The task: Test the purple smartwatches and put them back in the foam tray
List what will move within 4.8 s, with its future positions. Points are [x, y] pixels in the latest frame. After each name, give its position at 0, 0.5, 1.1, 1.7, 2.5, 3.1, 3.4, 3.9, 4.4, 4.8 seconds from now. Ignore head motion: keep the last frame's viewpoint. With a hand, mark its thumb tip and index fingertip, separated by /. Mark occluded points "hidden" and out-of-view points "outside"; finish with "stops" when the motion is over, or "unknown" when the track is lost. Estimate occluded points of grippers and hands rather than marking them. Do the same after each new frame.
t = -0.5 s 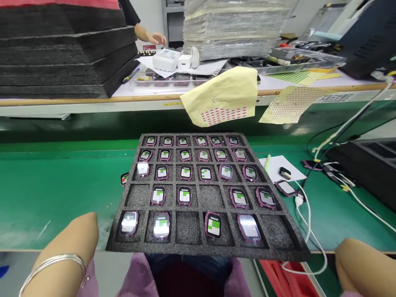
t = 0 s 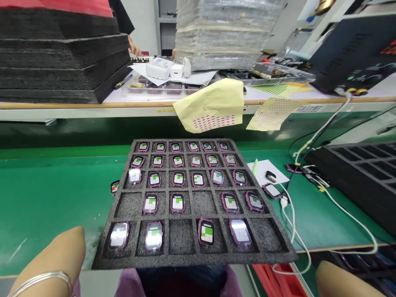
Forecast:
purple smartwatch: hidden [151, 196] [183, 202] [179, 199] stops

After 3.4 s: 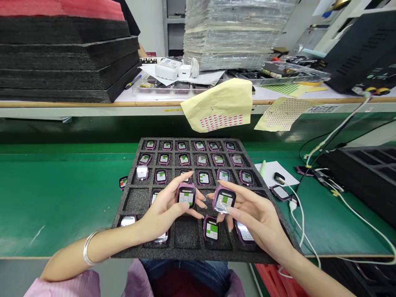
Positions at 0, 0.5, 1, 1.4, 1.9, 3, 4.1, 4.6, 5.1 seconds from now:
purple smartwatch: [186, 196] [187, 197] [187, 198] [185, 198] [188, 198] [186, 222] hidden hidden [186, 231]
purple smartwatch: [225, 200] [223, 200] [222, 200] [221, 204] [229, 207] [266, 227] hidden hidden hidden
purple smartwatch: [212, 229] [212, 229] [212, 229] [212, 229] [212, 229] [212, 229] [212, 229] [206, 217] [198, 203]
purple smartwatch: [245, 232] [245, 232] [245, 232] [245, 232] [245, 232] [245, 232] [246, 233] [238, 214] [228, 191]
left hand: [192, 202]/[195, 172] [197, 211]/[197, 173] [197, 209]/[198, 176] [197, 200]/[199, 180] [200, 210]/[197, 176] [195, 234]/[198, 211] [200, 257]/[202, 225] unknown
right hand: [227, 207]/[221, 181] [227, 208]/[220, 181] [229, 202]/[220, 181] [228, 206]/[216, 185] [232, 220]/[225, 188] [272, 237]/[258, 216] [252, 240]/[243, 223] [28, 273]/[42, 258] [223, 199]/[220, 173]

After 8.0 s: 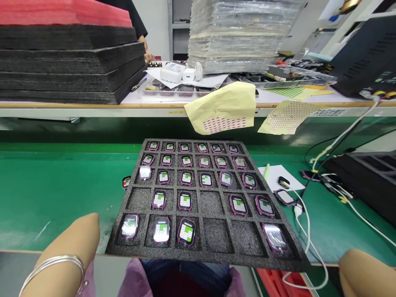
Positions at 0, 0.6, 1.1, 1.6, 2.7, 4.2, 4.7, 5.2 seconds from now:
purple smartwatch: hidden hidden [173, 183] [189, 195] [186, 195] [210, 237] [211, 233] [211, 233]
purple smartwatch: hidden hidden [223, 200] [227, 204] [227, 211] [249, 238] stops
black foam tray of lit watches: [197, 192] [197, 192] [197, 192] [197, 192] [197, 192] [197, 192] [185, 191] [200, 191]

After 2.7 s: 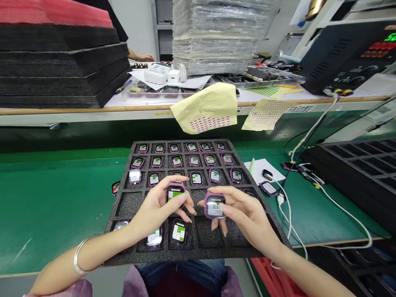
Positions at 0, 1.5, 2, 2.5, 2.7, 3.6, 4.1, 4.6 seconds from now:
purple smartwatch: [176, 195] [202, 233] [203, 229] [203, 229] [203, 229] [203, 229] [203, 229] hidden
purple smartwatch: [215, 206] [238, 229] [238, 229] [238, 229] [238, 229] [238, 229] [238, 229] hidden
black foam tray of lit watches: [187, 192] [187, 192] [181, 192] [191, 191] [184, 184] outside [47, 173] [47, 173]
left hand: [186, 193]/[189, 178] [205, 251]/[207, 222] [123, 203]/[108, 184] [120, 203]/[120, 187] [98, 204]/[107, 180] outside [112, 193]/[104, 175] [126, 188]/[121, 180]

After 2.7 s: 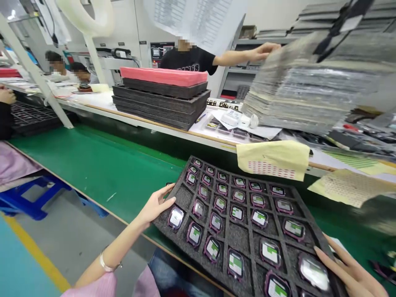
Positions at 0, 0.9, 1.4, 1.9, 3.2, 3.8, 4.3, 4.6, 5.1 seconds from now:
black foam tray of lit watches: [230, 216] [97, 161] [135, 160] stops
smartwatch with red and green screen: [168, 187] [168, 187] [168, 187] [171, 189] [244, 185] [239, 196] [234, 206] [242, 230] [245, 236]
light green pen: [312, 242] [312, 242] [312, 242] [312, 242] [290, 212] [269, 194] [283, 226] [286, 250] [266, 253]
left hand: [175, 197]/[177, 183] [44, 154]/[46, 151] [166, 193]/[164, 176] [176, 194]/[173, 185] [259, 181]/[251, 185] [261, 180]/[257, 183] [243, 214]/[242, 194] [248, 245]/[247, 213] [253, 253]/[249, 214]
right hand: [314, 243]/[316, 230] [127, 167]/[136, 155] [184, 172]/[184, 169] [313, 270]/[310, 262] [279, 198]/[281, 198] [262, 178]/[258, 179] [267, 202]/[264, 204] [261, 221]/[262, 221] [253, 229]/[253, 226]

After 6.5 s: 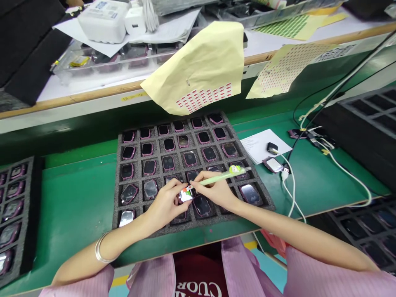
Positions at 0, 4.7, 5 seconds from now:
light green pen: [220, 177] [293, 190] [246, 200]
dark smartwatch with pale face: [274, 165] [280, 165] [227, 173]
left hand: [189, 199]/[193, 190] [186, 185]/[186, 160] [228, 166]/[243, 173]
right hand: [191, 181]/[195, 188] [281, 171]/[288, 173] [229, 185]/[240, 181]

